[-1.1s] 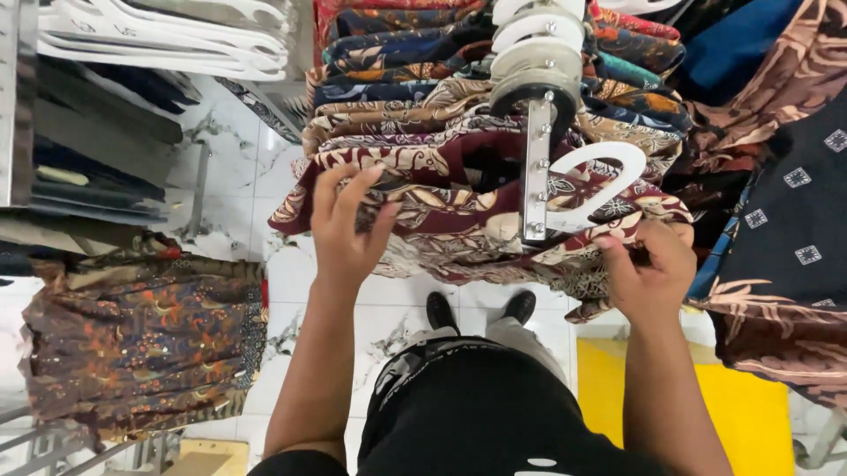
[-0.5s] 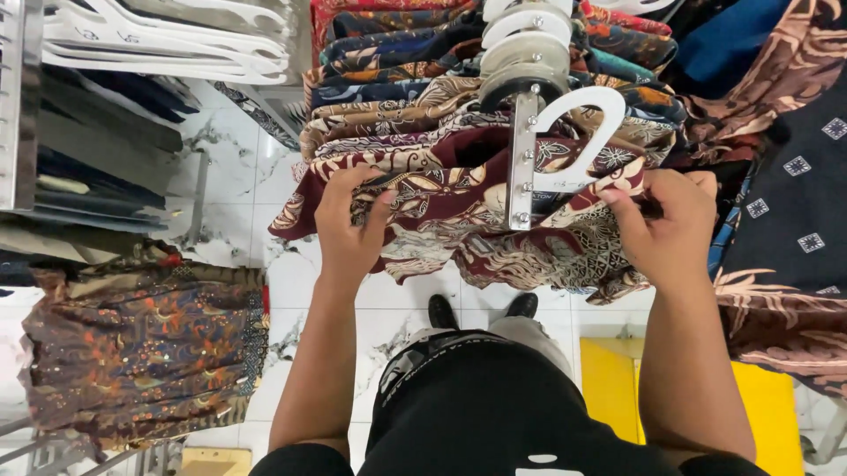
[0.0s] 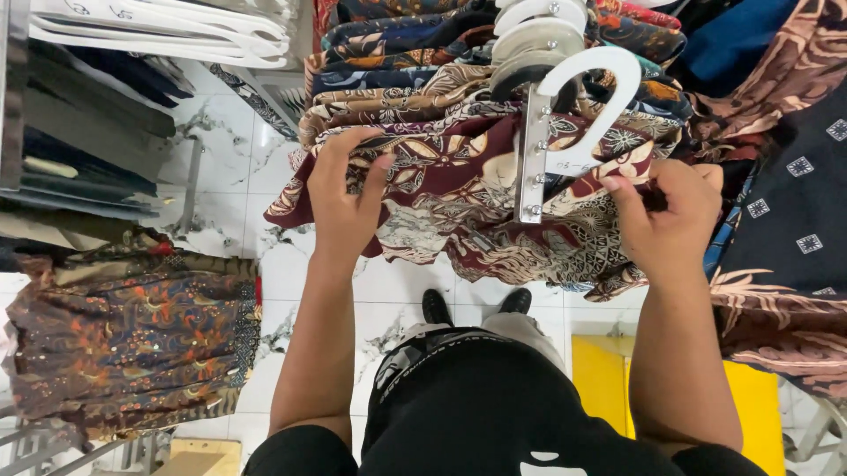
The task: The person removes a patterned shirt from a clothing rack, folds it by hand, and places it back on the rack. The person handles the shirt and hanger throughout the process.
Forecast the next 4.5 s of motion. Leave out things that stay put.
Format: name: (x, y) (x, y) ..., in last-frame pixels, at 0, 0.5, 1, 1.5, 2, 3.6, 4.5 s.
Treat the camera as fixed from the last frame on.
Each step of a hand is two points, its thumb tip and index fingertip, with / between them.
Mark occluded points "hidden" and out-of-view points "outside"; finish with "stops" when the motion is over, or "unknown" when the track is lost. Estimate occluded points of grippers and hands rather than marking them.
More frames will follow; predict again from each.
maroon patterned shirt on a white hanger: (487, 201) (480, 219) (484, 212) (501, 210) stops
empty white plastic hanger: hidden hidden hidden outside outside hidden (502, 244)
left hand: (385, 155)/(379, 134) (358, 200)/(348, 192) (303, 210)/(279, 216) (481, 196)/(459, 84) (478, 186)/(472, 84) (443, 176)/(443, 104) (339, 183)/(350, 141)
right hand: (613, 174)/(661, 212) (562, 203)/(610, 175) (669, 193)/(686, 198) outside outside unknown

